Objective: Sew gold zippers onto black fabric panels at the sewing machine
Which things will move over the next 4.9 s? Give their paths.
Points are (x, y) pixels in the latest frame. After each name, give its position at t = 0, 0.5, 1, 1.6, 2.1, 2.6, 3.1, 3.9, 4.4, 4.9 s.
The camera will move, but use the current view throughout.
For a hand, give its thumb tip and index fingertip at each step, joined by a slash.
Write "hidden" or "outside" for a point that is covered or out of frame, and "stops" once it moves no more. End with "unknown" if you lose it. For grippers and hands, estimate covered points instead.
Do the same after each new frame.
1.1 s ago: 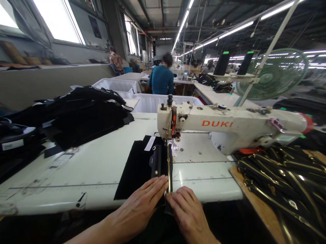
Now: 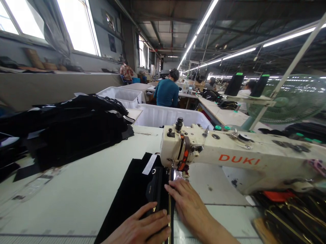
black fabric panel with leather trim: (137, 194) (141, 182) (142, 182) (143, 186) (142, 185) (144, 175) (145, 167) (148, 159) (146, 156) (134, 220)
gold zipper on black tape: (170, 207) (171, 201) (172, 203) (173, 207) (172, 207) (170, 195) (170, 185) (170, 177) (169, 176) (141, 178)
left hand: outside/(183, 235) (160, 234)/(179, 215) outside/(178, 211) outside/(180, 218) outside/(177, 220) outside/(175, 208) (165, 229)/(175, 190) (165, 215)/(171, 180) (158, 178)/(165, 169) (125, 159)/(126, 158)
right hand: (180, 197)/(165, 186) (178, 183)/(173, 183) (177, 175)/(176, 176) (179, 176)/(176, 174) (179, 171)/(179, 165) (179, 188)/(170, 178) (179, 199)/(170, 200) (179, 194)/(169, 182) (179, 192)/(168, 184) (162, 213)/(158, 200)

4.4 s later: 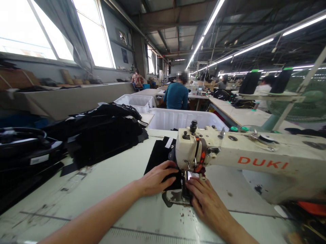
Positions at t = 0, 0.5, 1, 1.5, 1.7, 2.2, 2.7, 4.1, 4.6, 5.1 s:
black fabric panel with leather trim: (161, 157) (155, 216) (213, 219) (215, 219) (218, 224) (219, 222) (218, 217) (216, 210) (217, 204) (217, 201)
gold zipper on black tape: (185, 178) (159, 177) (183, 213) (183, 215) (184, 216) (186, 216) (186, 213) (186, 207) (188, 203) (187, 200)
plain black fabric panel: hidden (107, 140) (108, 136) (104, 179) (151, 211) (160, 208) (160, 206) (160, 196) (162, 192) (163, 189)
left hand: (175, 179)/(181, 171) (143, 160)/(143, 159) (117, 155)/(115, 152) (124, 164)/(123, 165) (164, 207)/(163, 210) (173, 203)/(182, 184) (178, 211)/(188, 192) (177, 217)/(192, 192) (181, 209)/(190, 186) (182, 206)/(191, 183)
right hand: (196, 194)/(185, 185) (181, 213)/(176, 200) (198, 209)/(188, 196) (195, 209)/(186, 194) (194, 212)/(185, 197) (203, 222)/(183, 202) (201, 219)/(184, 198) (199, 215)/(185, 193) (194, 200)/(185, 184) (192, 196)/(185, 182)

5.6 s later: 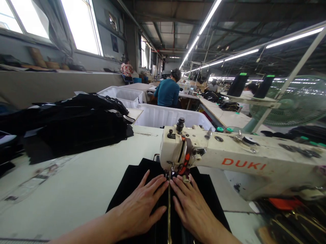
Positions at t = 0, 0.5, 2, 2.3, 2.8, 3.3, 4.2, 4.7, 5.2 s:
black fabric panel with leather trim: (199, 201) (207, 226) (207, 234) (208, 240) (208, 237) (207, 233) (201, 210) (199, 195) (197, 185)
gold zipper on black tape: (170, 202) (170, 217) (170, 223) (169, 224) (170, 221) (170, 221) (169, 206) (169, 192) (169, 181)
plain black fabric panel: (140, 197) (129, 219) (125, 228) (128, 226) (129, 224) (128, 224) (133, 205) (139, 189) (143, 175)
left hand: (161, 208)/(173, 185) outside/(171, 233) outside outside outside outside outside/(168, 243) (147, 239)/(172, 222) (155, 215)/(170, 203)
right hand: (175, 198)/(169, 182) outside/(170, 223) outside outside outside outside (171, 238)/outside (169, 216)/(168, 223) (170, 201)/(170, 207)

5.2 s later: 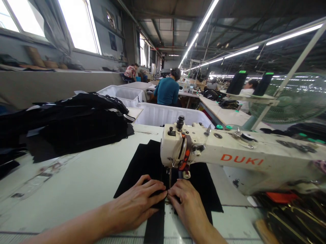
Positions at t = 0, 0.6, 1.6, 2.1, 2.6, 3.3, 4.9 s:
black fabric panel with leather trim: (197, 180) (197, 176) (196, 174) (197, 175) (196, 174) (198, 174) (195, 169)
plain black fabric panel: (145, 171) (148, 164) (147, 164) (146, 164) (146, 163) (145, 164) (149, 161)
left hand: (157, 208)/(171, 197) (165, 191)/(171, 186) (163, 188)/(171, 184) (163, 188)/(171, 184) (164, 183)/(170, 182) (163, 186)/(171, 184) (161, 160)/(167, 154)
right hand: (171, 195)/(171, 200) (172, 184)/(169, 178) (175, 181)/(174, 177) (175, 171)/(174, 170) (171, 181)/(167, 180) (172, 182)/(169, 180) (183, 179)/(178, 183)

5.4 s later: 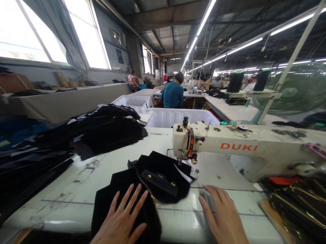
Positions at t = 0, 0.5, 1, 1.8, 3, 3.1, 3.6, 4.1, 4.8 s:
black fabric panel with leather trim: (162, 178) (162, 196) (163, 229) outside outside outside outside outside outside
gold zipper on black tape: (144, 184) (162, 189) (186, 196) (185, 216) (196, 233) (196, 232) (191, 230) (193, 242) (183, 225)
plain black fabric panel: (122, 207) (145, 194) (170, 180) (171, 198) (175, 201) (175, 199) (171, 197) (172, 206) (176, 208)
right hand: (200, 202)/(202, 190) (184, 216)/(174, 219) (179, 217)/(191, 225) (190, 226)/(197, 241) (191, 231)/(187, 230) (190, 228)/(188, 229) (185, 224)/(187, 236) (188, 241)/(187, 234) (182, 229)/(184, 232)

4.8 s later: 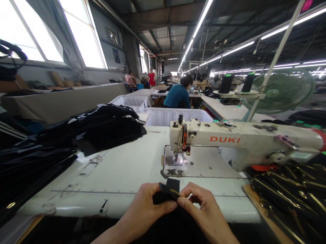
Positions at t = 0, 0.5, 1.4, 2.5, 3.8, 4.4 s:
black fabric panel with leather trim: (172, 225) (170, 228) (175, 229) (141, 216) (138, 223) (142, 220)
gold zipper on black tape: (177, 197) (182, 208) (174, 196) (158, 202) (150, 187) (151, 187)
plain black fabric panel: (172, 185) (171, 183) (161, 186) hidden hidden hidden
left hand: (179, 203)/(178, 202) (177, 203)/(177, 204) (177, 202)/(178, 198) (140, 182)/(136, 176) (128, 177)/(125, 170) (128, 181)/(125, 170)
right hand: (177, 198)/(178, 202) (181, 186)/(179, 198) (175, 201)/(179, 199) (165, 206)/(175, 212) (167, 220)/(184, 217) (163, 224)/(181, 216)

